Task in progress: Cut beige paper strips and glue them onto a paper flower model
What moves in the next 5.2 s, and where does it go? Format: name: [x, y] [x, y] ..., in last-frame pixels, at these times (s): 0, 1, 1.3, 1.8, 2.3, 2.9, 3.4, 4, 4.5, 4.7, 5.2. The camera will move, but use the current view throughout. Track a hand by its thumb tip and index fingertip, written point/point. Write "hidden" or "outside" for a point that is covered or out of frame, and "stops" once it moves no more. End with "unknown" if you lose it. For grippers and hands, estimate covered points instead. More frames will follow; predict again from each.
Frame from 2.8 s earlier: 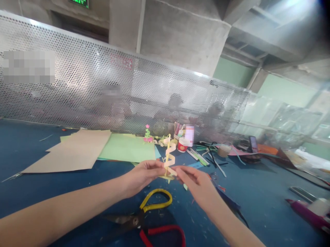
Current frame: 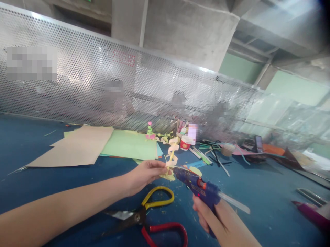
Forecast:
beige spiral paper model on a yellow stem and round base: [171, 160] [171, 160] [171, 160] [169, 158] [172, 159] [173, 159] [172, 159] [171, 160] [167, 156] [164, 154] [168, 158]
blue hot glue gun: [200, 189] [201, 186] [205, 186] [225, 190] [227, 192] stops
left hand: [169, 170]/[168, 170] [169, 170]/[168, 170] [169, 170]/[168, 169] [167, 168]/[166, 167] [169, 169]/[170, 169] [170, 168]/[172, 167] [169, 169]/[171, 167] [168, 169]/[170, 169] [165, 167]/[165, 165] [165, 164]/[165, 163] [167, 168]/[166, 164]
right hand: [197, 202]/[200, 217] [198, 200]/[200, 213] [203, 199]/[204, 213] [226, 193]/[226, 188] [175, 166]/[174, 167] [174, 167]/[172, 169] [171, 168]/[171, 168] [171, 169]/[170, 170] [176, 168]/[176, 171] [172, 172]/[172, 172] [177, 166]/[172, 168]

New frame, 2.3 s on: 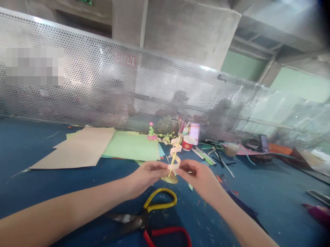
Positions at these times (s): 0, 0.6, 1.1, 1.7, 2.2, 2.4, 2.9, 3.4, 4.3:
beige spiral paper model on a yellow stem and round base: [174, 161] [174, 162] [173, 162] [173, 163] [169, 158] [165, 157] [169, 161] [175, 165] [180, 166]
left hand: [170, 173]/[172, 172] [171, 172]/[173, 169] [170, 172]/[172, 170] [169, 172]/[171, 172] [167, 169]/[166, 167] [166, 167]/[167, 166] [168, 171]/[167, 166] [171, 177]/[168, 170] [175, 179]/[175, 171]

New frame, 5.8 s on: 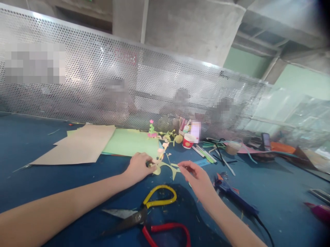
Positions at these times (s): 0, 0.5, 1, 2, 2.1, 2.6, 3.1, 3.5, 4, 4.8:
small pale pink paper star: hidden hidden hidden hidden hidden hidden hidden [188, 165] [188, 163] [184, 179]
left hand: [157, 167]/[153, 166] [161, 175]/[151, 169] [148, 155]/[154, 165] [158, 162]/[157, 162] [157, 161]/[156, 161] [157, 162]/[155, 161] [157, 161]/[158, 161] [158, 162]/[158, 163] [157, 161]/[157, 162] [159, 164]/[159, 164]
right hand: [180, 166]/[178, 166] [183, 166]/[181, 166] [186, 166]/[184, 166] [182, 170]/[180, 172] [182, 170]/[180, 172] [189, 165]/[187, 166] [186, 168]/[185, 171] [198, 160]/[196, 160] [190, 162]/[187, 160] [186, 181]/[186, 181]

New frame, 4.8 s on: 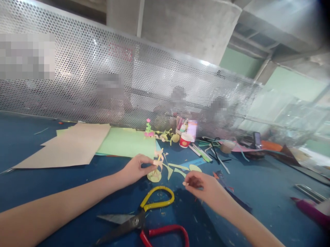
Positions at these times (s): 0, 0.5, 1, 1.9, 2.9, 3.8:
beige spiral paper model on a yellow stem and round base: [157, 165] [160, 166] [160, 167] [165, 167] [165, 169] [175, 177]
blue hot glue gun: [229, 193] [229, 193] [230, 194] [227, 180] [219, 179] [219, 150]
small pale pink paper star: [185, 183] [191, 202] stops
left hand: [158, 167]/[157, 167] [160, 168]/[159, 169] [161, 169]/[160, 169] [164, 170]/[163, 168] [165, 171]/[165, 172] [168, 160]/[172, 159]
right hand: [186, 186]/[186, 185] [192, 205]/[192, 204] [227, 196]/[228, 187] [211, 189]/[203, 181] [204, 186]/[202, 185] [192, 157]/[194, 157]

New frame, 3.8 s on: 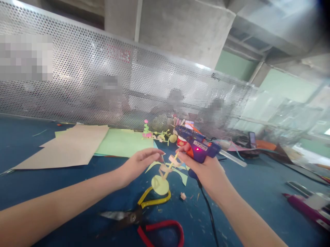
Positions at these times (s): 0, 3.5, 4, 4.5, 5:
beige spiral paper model on a yellow stem and round base: [168, 172] [162, 168] [159, 166] [156, 165] [158, 162]
blue hot glue gun: [196, 143] [199, 173] [223, 160] [212, 174] [204, 178]
left hand: [162, 156]/[166, 156] [165, 151]/[166, 152] [163, 150]/[163, 151] [161, 152]/[160, 152] [160, 150]/[160, 150]
right hand: [181, 153]/[184, 153] [186, 180]/[188, 188] [214, 164]/[217, 169] [207, 176]/[210, 173] [202, 185]/[212, 196]

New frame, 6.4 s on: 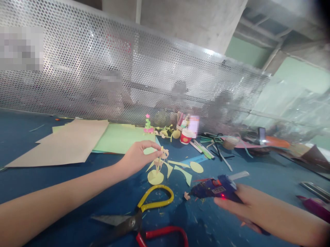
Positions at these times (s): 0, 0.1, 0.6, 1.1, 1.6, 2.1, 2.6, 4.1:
beige spiral paper model on a yellow stem and round base: [159, 165] [159, 165] [159, 165] [160, 165] [158, 164] [159, 165] [159, 165] [163, 175]
blue hot glue gun: [217, 189] [216, 189] [214, 186] [202, 178] [200, 172] [206, 170] [213, 173] [215, 156]
small pale pink paper star: [187, 196] [186, 196] [184, 192] [177, 181] [175, 182] [177, 183] [177, 183] hidden
left hand: [163, 152]/[162, 152] [163, 152]/[162, 152] [162, 152]/[162, 152] [163, 151]/[162, 150] [161, 150]/[160, 150] [162, 150]/[161, 150] [162, 151]/[162, 150] [169, 167]/[174, 165]
right hand: [216, 199]/[228, 213] [215, 199]/[228, 213] [212, 197]/[229, 211] [200, 186]/[214, 198] [196, 178]/[210, 191] [203, 175]/[207, 191] [212, 178]/[212, 194] [214, 160]/[208, 175]

